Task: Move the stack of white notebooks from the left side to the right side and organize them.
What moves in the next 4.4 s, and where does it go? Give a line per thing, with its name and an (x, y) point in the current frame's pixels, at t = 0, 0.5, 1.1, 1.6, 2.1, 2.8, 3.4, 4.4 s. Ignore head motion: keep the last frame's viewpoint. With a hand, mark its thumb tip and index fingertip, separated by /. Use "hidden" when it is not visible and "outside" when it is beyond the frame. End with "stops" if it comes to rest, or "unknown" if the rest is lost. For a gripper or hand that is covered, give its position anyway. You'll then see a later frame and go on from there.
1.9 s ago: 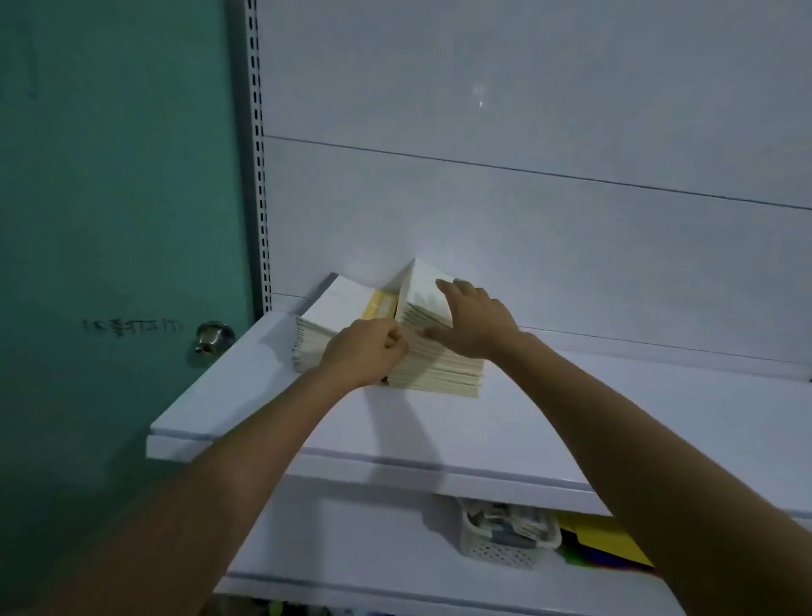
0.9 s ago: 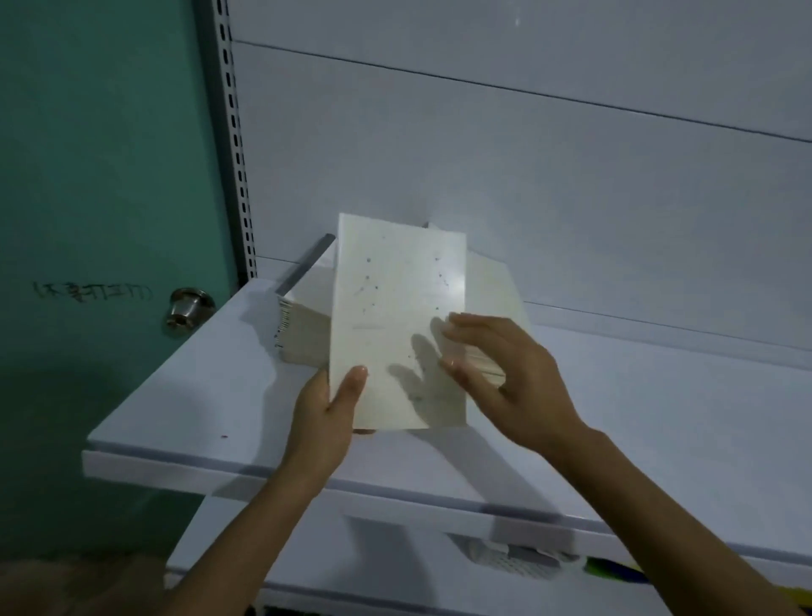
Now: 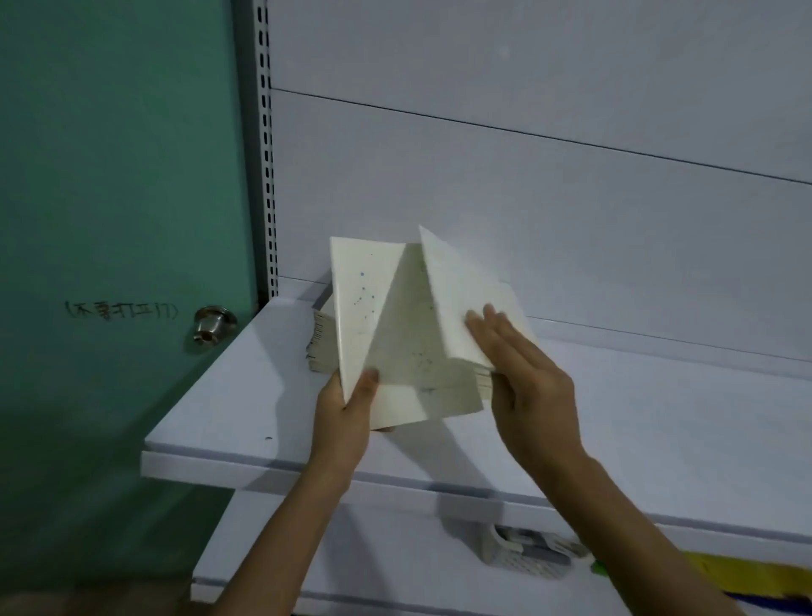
white notebook with blue constellations: (400, 330) (550, 413) outside outside outside outside hidden hidden
white notebook with faint print: (469, 305) (639, 429) outside outside outside outside outside outside
left hand: (371, 364)/(375, 353) (606, 493)/(583, 447) outside outside outside outside outside outside
right hand: (482, 357)/(475, 314) (642, 556)/(606, 469) outside outside outside outside outside outside

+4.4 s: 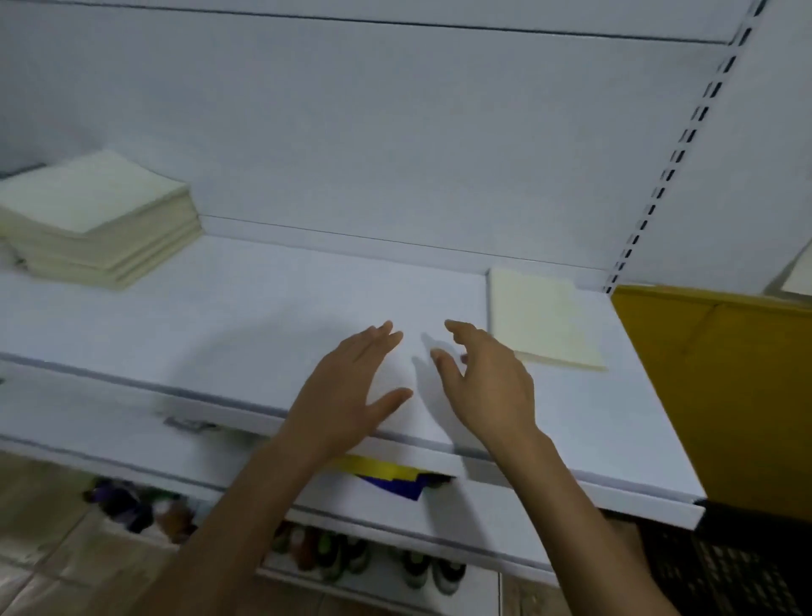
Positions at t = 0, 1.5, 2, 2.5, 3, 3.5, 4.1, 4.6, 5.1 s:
white notebook with orange constellations: (89, 191) (78, 185) (38, 200) outside outside outside outside (51, 489) (385, 370)
white notebook with green constellations: hidden hidden hidden (134, 203) (53, 198) (29, 234) (75, 376) outside (462, 510)
left hand: (413, 388)/(400, 329) outside outside/(2, 221) outside outside outside outside outside (304, 421)/(331, 437)
right hand: (436, 343)/(446, 313) (12, 236)/(71, 180) outside/(1, 216) outside/(72, 202) outside outside outside outside (385, 583)/(422, 555)

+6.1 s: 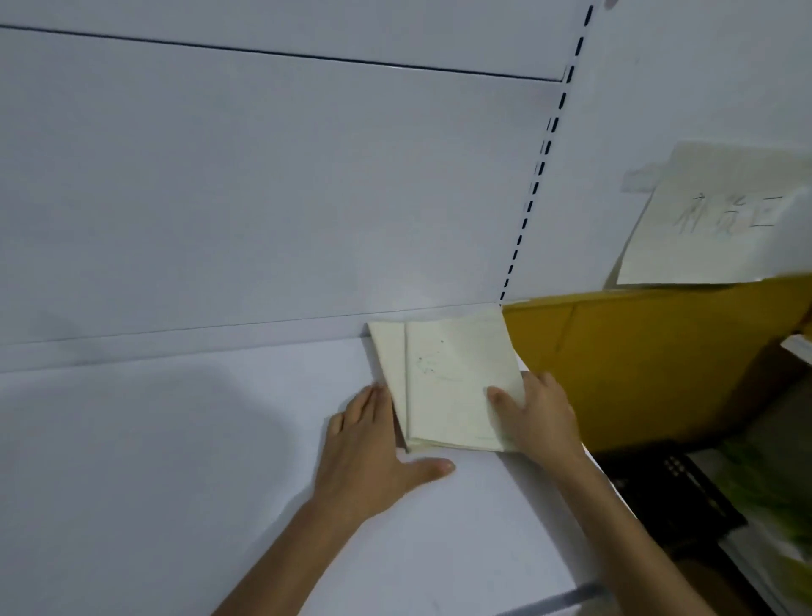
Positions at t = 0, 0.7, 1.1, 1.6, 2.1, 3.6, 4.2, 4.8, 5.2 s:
white notebook with green constellations: (463, 381) (444, 376) (442, 376) (426, 360) stops
left hand: (456, 460)/(396, 381) (470, 440)/(403, 362) (471, 440)/(400, 367) (411, 464)/(350, 382) unknown
right hand: (494, 383)/(513, 377) (485, 374)/(489, 355) (487, 373)/(484, 363) (435, 416)/(434, 384) unknown

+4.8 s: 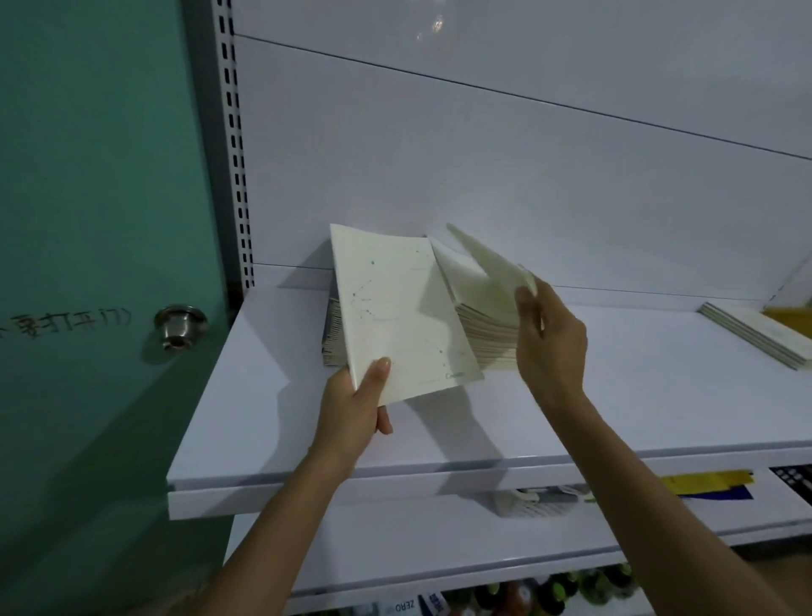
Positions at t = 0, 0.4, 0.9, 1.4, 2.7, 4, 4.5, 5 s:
white notebook with green constellations: (400, 315) (351, 303) (336, 299) (486, 331) outside (714, 306) (675, 346) hidden
white notebook with blue constellations: (495, 267) (427, 329) (417, 327) (689, 430) outside outside outside outside
left hand: (382, 356)/(392, 363) (381, 346)/(401, 357) (389, 366)/(386, 357) (636, 491)/(620, 489) outside outside/(807, 305) (770, 332)/(754, 323) (805, 318)/(769, 331)
right hand: (526, 290)/(521, 269) (403, 410)/(403, 365) (415, 405)/(450, 350) (772, 511)/(709, 474) outside outside outside (809, 328)/(800, 314)

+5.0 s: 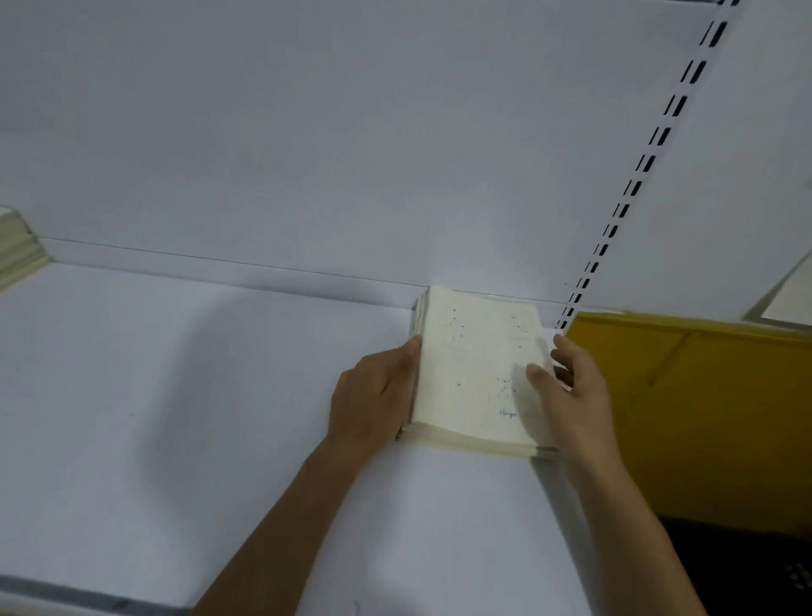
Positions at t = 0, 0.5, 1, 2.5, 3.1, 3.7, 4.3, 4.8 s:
white notebook with blue constellations: (482, 366) (479, 371) (475, 367) hidden hidden (481, 334) stops
left hand: (414, 343)/(425, 356) (422, 359)/(419, 330) (421, 362)/(427, 338) outside outside outside outside outside
right hand: (527, 363)/(540, 333) (521, 359)/(533, 329) (527, 377)/(524, 348) outside outside outside outside outside

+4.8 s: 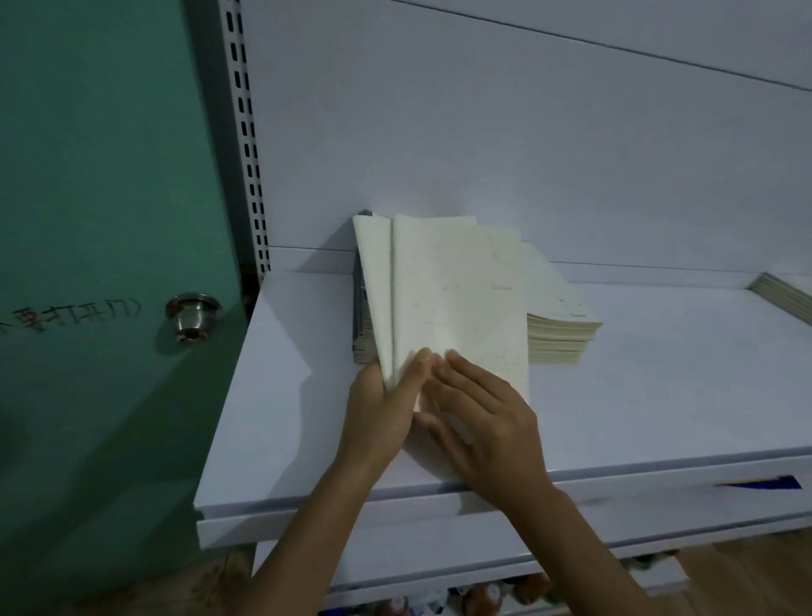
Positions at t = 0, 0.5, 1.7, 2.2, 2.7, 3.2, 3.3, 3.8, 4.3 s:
white notebook with red constellations: (377, 298) (392, 299) outside outside outside outside outside hidden hidden
white notebook with faint print: (459, 311) (464, 337) outside outside outside outside outside outside outside
left hand: (425, 348)/(426, 356) (405, 360)/(411, 355) outside outside outside outside outside outside outside
right hand: (423, 405)/(423, 372) (435, 425)/(428, 397) outside outside outside outside outside outside outside

